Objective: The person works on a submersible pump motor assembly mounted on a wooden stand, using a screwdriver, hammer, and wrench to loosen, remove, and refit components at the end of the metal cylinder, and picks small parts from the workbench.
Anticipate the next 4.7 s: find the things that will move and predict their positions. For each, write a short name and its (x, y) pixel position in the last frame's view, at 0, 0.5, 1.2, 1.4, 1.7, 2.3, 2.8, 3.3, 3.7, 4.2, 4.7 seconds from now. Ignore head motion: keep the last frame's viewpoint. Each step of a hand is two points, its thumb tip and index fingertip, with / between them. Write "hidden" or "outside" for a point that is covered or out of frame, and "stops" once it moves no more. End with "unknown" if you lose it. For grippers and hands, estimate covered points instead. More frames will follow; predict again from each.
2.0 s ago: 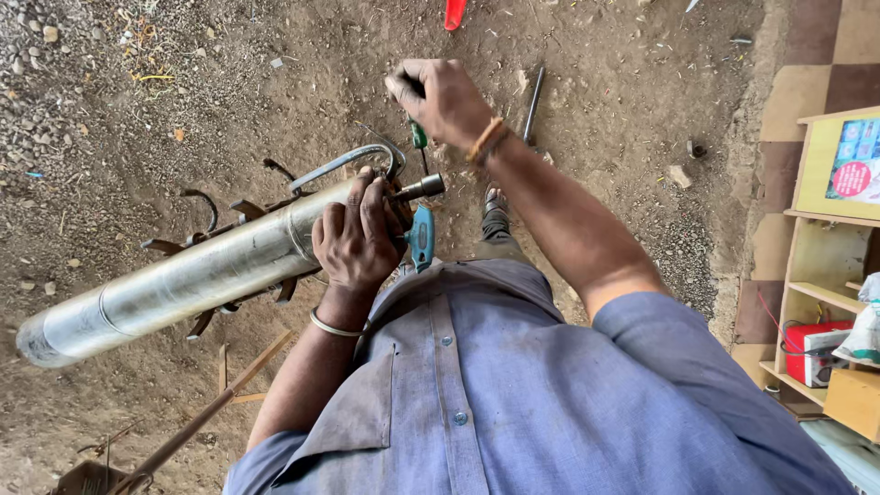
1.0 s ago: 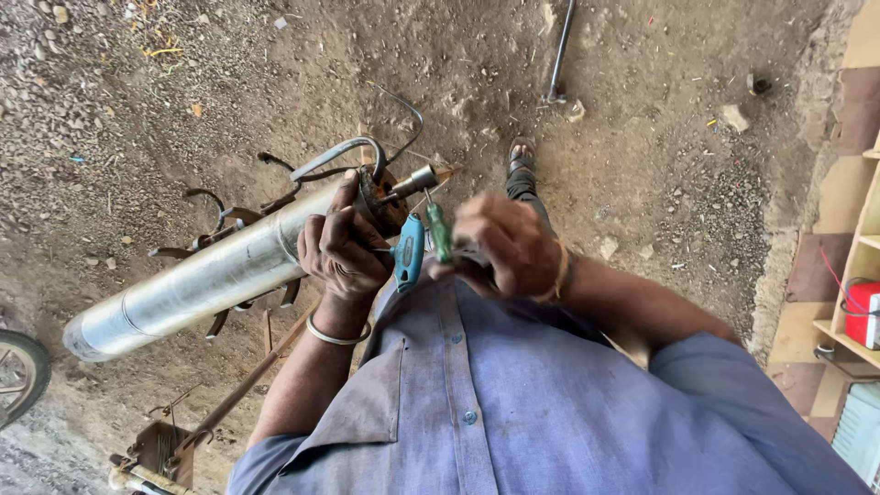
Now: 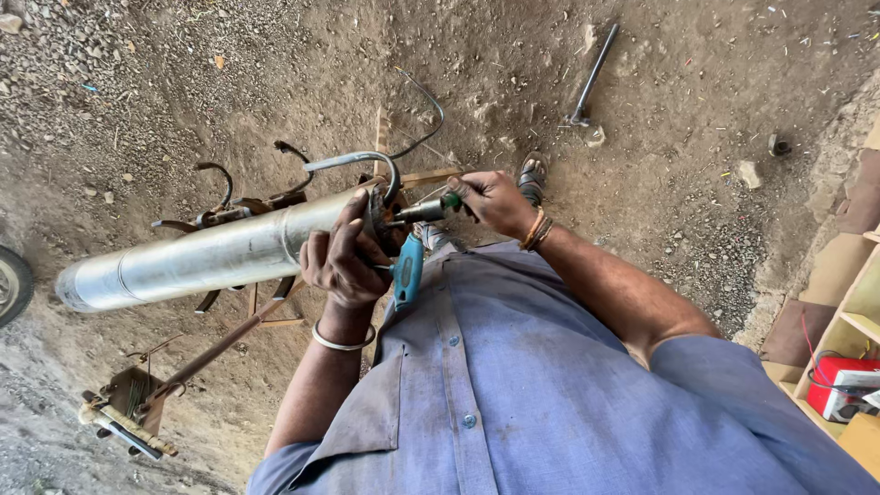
green-handled screwdriver: (451, 201) (445, 201) (462, 243) (461, 252) (465, 221) (444, 123) (414, 113) (399, 138) stops
blue T-handle hex wrench: (407, 269) (412, 266) (416, 267) (420, 265) (424, 257) (434, 242) (422, 234) (412, 252) (526, 259) (517, 188) (505, 215)
steel pump shaft with coupling: (429, 210) (429, 213) (444, 187) (443, 191) (450, 184) (465, 164) (449, 162) (420, 210) stops
left hand: (357, 230)/(353, 219) (380, 223)/(374, 202) (379, 216)/(375, 195) (385, 218)/(379, 193) (391, 216)/(383, 190) (397, 206)/(388, 182) (384, 198)/(373, 175) (367, 220)/(351, 198) (480, 251)/(466, 229) (421, 245)/(336, 272) (421, 221)/(317, 213)
right hand: (453, 186)/(452, 204) (444, 217)/(434, 191) (464, 258)/(469, 285) (450, 316)/(462, 295) (441, 248)/(471, 239) (400, 98)/(400, 73) (382, 125)/(381, 67) (434, 252)/(427, 188) (513, 294)/(486, 259) (496, 201)/(489, 191) (484, 211)/(468, 206)

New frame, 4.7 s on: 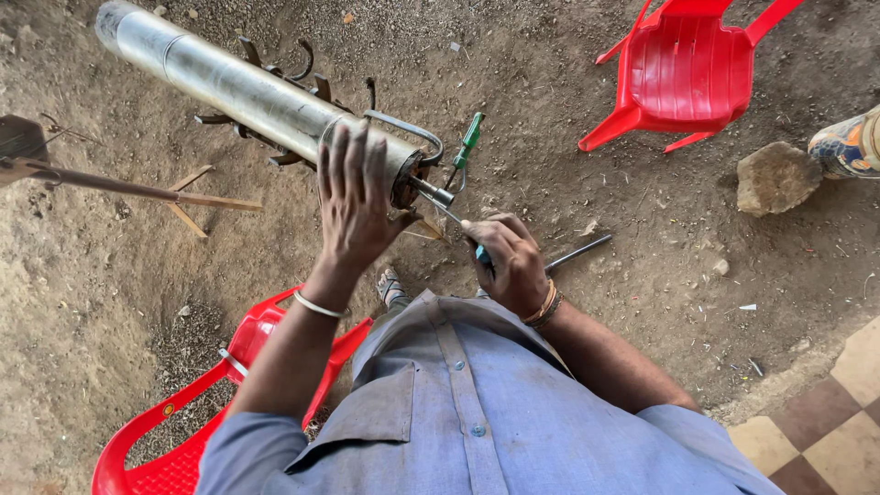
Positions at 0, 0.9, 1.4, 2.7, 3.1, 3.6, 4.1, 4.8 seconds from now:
blue T-handle hex wrench: (481, 252) (484, 243) (507, 220) (536, 224) (538, 238) (539, 229) (504, 229) (492, 229)
left hand: (422, 214)/(375, 140) (415, 184)/(425, 166) (416, 184)/(425, 168) (440, 196)/(442, 174) (437, 192)/(443, 167) (438, 184)/(440, 168) (427, 188)/(433, 165) (416, 189)/(424, 163)
right hand: (471, 239)/(466, 225) (450, 232)/(477, 234) (484, 197)/(483, 226) (553, 173)/(550, 198) (540, 204)/(527, 218) (531, 164)/(548, 199) (478, 238)/(482, 198) (452, 219)/(471, 203)

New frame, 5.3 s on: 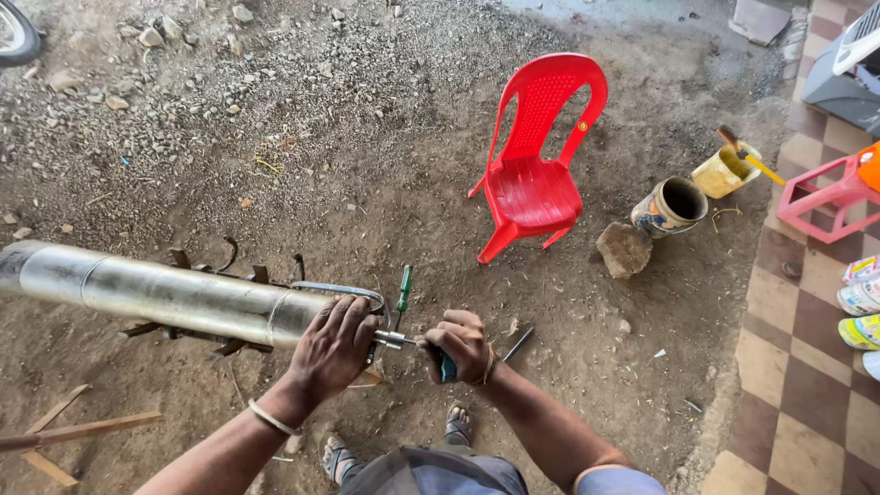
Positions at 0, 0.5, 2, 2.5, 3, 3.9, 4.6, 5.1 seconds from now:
green-handled screwdriver: (403, 297) (403, 297) (398, 353) (388, 373) (383, 370) (380, 391) (392, 394) (392, 394)
blue T-handle hex wrench: (443, 362) (450, 370) (418, 364) (408, 382) (401, 381) (411, 403) (451, 354) (438, 343)
left hand: (369, 331)/(367, 316) (371, 341)/(369, 322) (372, 330)/(372, 321) (387, 372)/(380, 321) (365, 383)/(374, 314) (384, 370)/(375, 319) (381, 367)/(377, 307) (378, 359)/(371, 306)
right hand: (417, 341)/(428, 341) (429, 362)/(419, 349) (393, 359)/(390, 355) (386, 379)/(383, 373) (379, 378)/(373, 383) (391, 369)/(375, 396) (430, 355)/(423, 337) (416, 341)/(409, 330)

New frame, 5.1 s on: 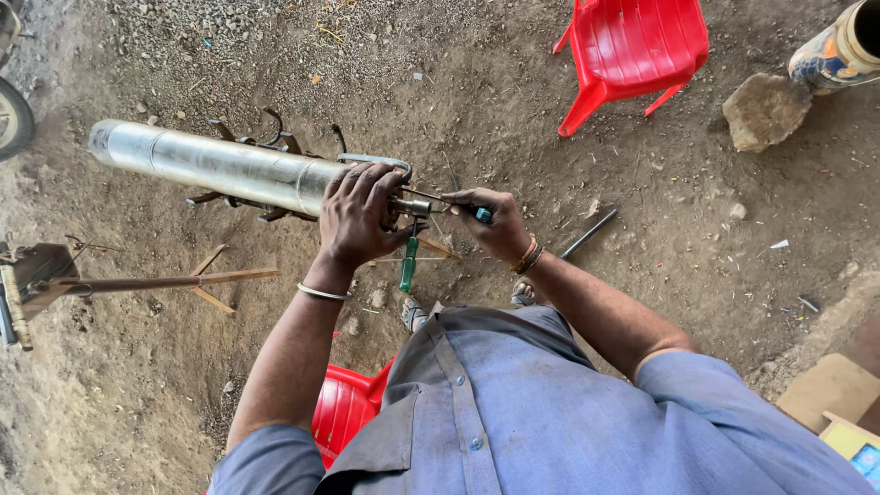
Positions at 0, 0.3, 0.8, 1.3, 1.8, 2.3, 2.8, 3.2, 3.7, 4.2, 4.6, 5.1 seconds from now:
blue T-handle hex wrench: (480, 213) (481, 218) (483, 212) (484, 222) (483, 222) (485, 223) (509, 241) (472, 272) (479, 263) (479, 258) (479, 262) (484, 254)
left hand: (412, 227)/(399, 170) (417, 225)/(401, 171) (422, 223)/(405, 172) (423, 226)/(400, 191) (405, 206)/(404, 188) (408, 205)/(404, 188) (411, 216)/(401, 192) (419, 230)/(403, 193) (420, 222)/(403, 192) (421, 216)/(405, 192) (419, 221)/(405, 190) (405, 204)/(407, 188)
right hand: (455, 210)/(448, 199) (461, 208)/(447, 198) (462, 196)/(441, 187) (456, 211)/(450, 194) (468, 207)/(460, 197) (469, 208)/(463, 202) (481, 230)/(477, 220) (445, 260)/(444, 245) (451, 253)/(449, 242) (453, 255)/(448, 241) (458, 250)/(448, 234) (464, 235)/(474, 236)

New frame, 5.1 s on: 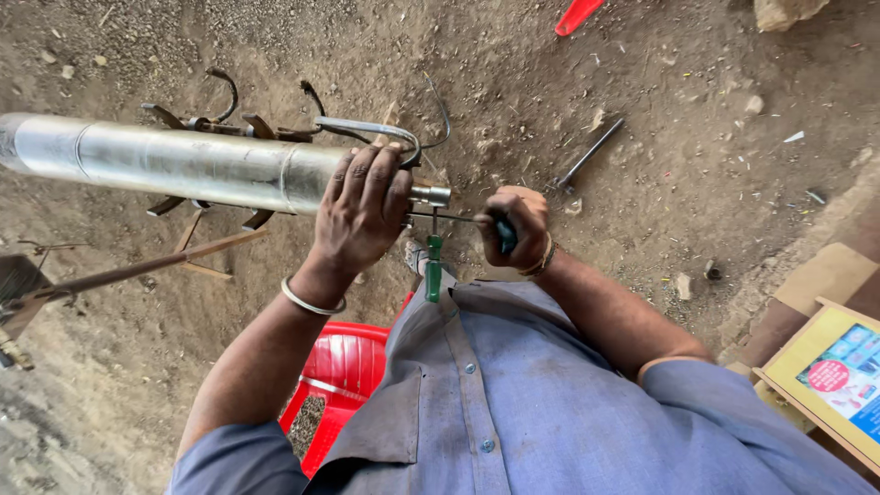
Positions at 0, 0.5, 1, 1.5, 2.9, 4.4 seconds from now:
green-handled screwdriver: (433, 257) (433, 257) (433, 257) (433, 257) (433, 257) (459, 118)
blue T-handle hex wrench: (503, 232) (554, 212) (560, 207) (558, 194) (361, 478) (361, 478)
steel pump shaft with coupling: (436, 195) (436, 195) (436, 195) (436, 195) (436, 195) (454, 167)
left hand: (403, 186)/(403, 167) (411, 192)/(410, 167) (418, 192)/(413, 166) (417, 197)/(414, 168) (411, 212)/(397, 134) (393, 209)/(402, 164)
right hand: (478, 213)/(489, 211) (511, 186)/(508, 197) (520, 187)/(522, 206) (518, 185)/(529, 207) outside (450, 64)/(445, 82)

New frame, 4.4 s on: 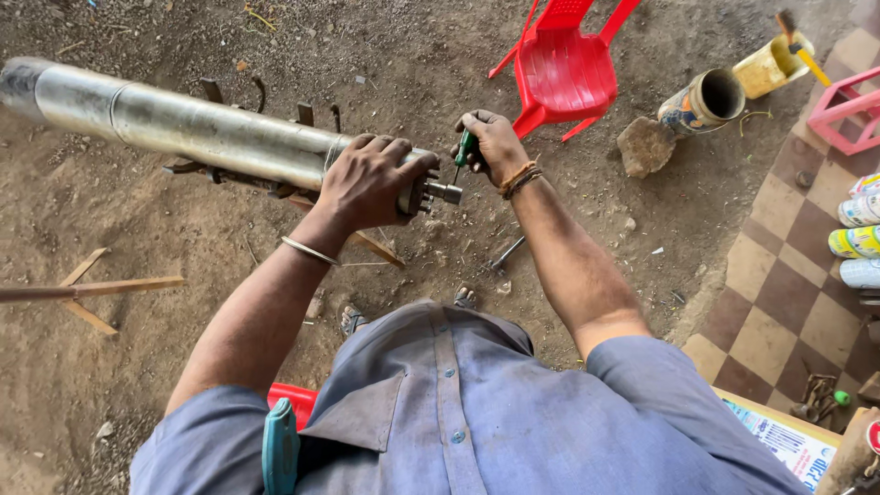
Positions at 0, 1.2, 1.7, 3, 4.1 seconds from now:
green-handled screwdriver: (463, 151) (427, 217) (439, 245) (448, 198) (459, 215)
steel pump shaft with coupling: (448, 194) (416, 205) (441, 193) (438, 195) (459, 188)
right hand: (465, 111)/(457, 124) (413, 227)/(410, 208) (429, 278)/(425, 244) (457, 174)/(437, 195) (449, 220)/(466, 201)

